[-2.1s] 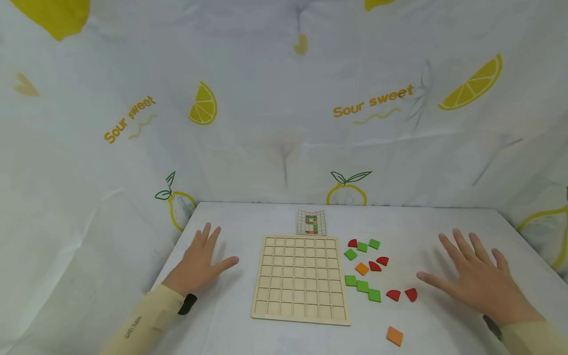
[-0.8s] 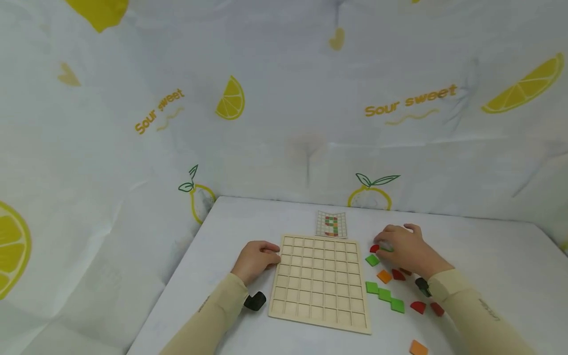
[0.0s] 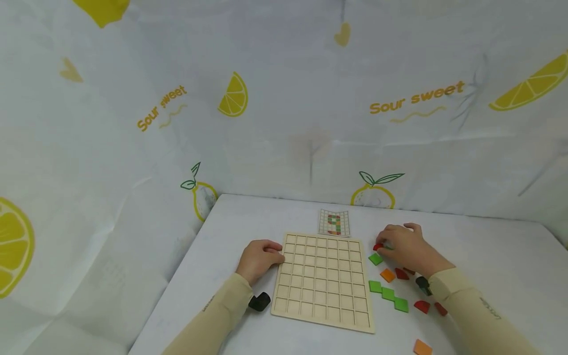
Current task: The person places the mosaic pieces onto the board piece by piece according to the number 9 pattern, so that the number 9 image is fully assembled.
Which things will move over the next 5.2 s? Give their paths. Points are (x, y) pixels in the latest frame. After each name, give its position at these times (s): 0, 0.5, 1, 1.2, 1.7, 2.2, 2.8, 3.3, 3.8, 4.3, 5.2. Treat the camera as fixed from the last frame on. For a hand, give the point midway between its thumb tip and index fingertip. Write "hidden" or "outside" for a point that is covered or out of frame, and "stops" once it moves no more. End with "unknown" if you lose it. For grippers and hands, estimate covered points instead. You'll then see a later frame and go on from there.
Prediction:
red quarter-circle mosaic piece: (377, 248) (370, 244) (338, 237) (323, 239) (311, 248) stops
right hand: (385, 252) (377, 249) (344, 245) (330, 247) (317, 253) (317, 253) (317, 253) (323, 252) (383, 245) (410, 251) (413, 254)

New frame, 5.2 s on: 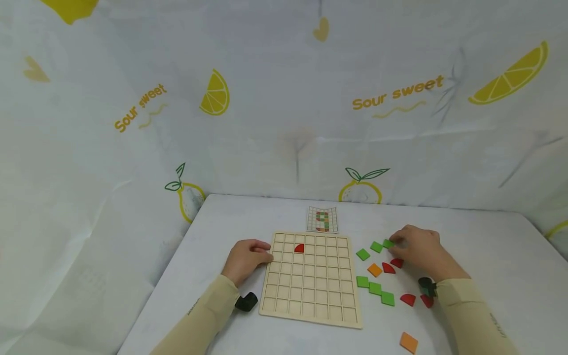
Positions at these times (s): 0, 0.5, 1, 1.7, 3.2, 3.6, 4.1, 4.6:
green square mosaic piece: (389, 244) (389, 244) (390, 244) (382, 241) (309, 246) stops
right hand: (400, 248) (401, 249) (401, 249) (393, 246) (316, 249) stops

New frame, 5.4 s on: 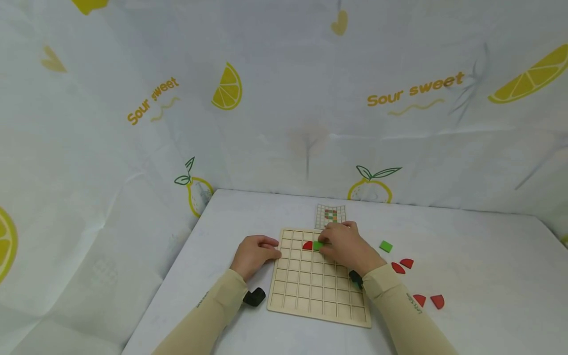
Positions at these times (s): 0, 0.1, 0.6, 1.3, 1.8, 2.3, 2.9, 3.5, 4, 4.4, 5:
red quarter-circle mosaic piece: (398, 268) (398, 268) (398, 268) (398, 268) (398, 268) (398, 266) (394, 262) (361, 249) (339, 245) (330, 245) (330, 245)
right hand: (326, 249) (326, 249) (326, 248) (382, 262) (406, 273) (404, 272) (400, 269) (365, 255) (343, 251) (335, 251) (334, 251)

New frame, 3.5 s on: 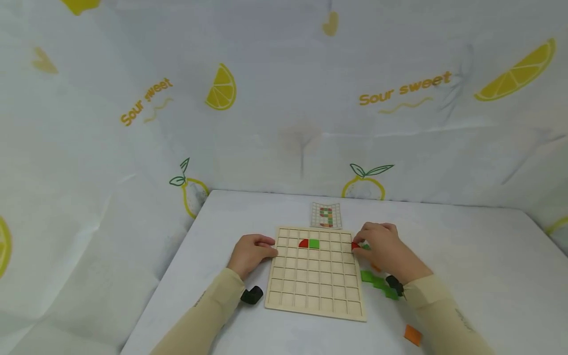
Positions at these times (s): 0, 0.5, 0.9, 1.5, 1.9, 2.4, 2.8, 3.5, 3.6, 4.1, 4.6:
red quarter-circle mosaic piece: (356, 246) (334, 242) (325, 242) stops
right hand: (360, 252) (338, 248) (331, 248) (329, 248) (329, 249) (328, 248) (329, 247) (328, 247) (328, 247) (349, 246) (384, 246)

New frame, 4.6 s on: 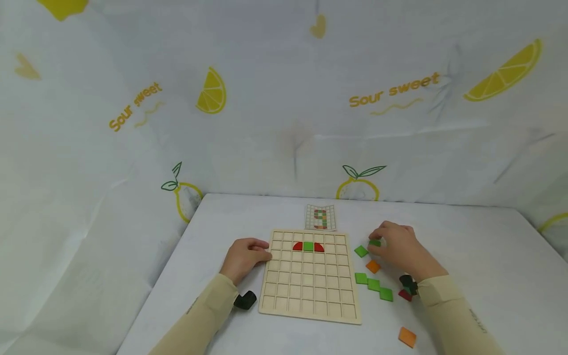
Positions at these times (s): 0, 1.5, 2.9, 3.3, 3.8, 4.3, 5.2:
green square mosaic piece: (375, 243) (374, 241) (319, 244) (303, 251) (297, 254) stops
right hand: (377, 248) (386, 247) (328, 249) (310, 256) (306, 259) stops

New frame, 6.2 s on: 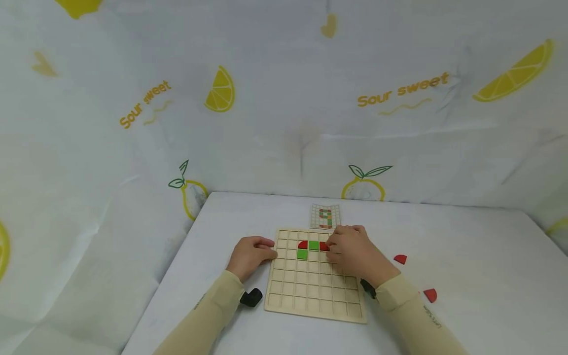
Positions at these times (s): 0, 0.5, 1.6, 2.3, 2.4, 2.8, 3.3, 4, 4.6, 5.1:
red quarter-circle mosaic piece: (400, 258) (400, 258) (395, 257) (366, 247) (356, 247) (327, 249) (304, 260) stops
right hand: (335, 254) (399, 264) (405, 265) (375, 256) (365, 254) (335, 255) (313, 266) stops

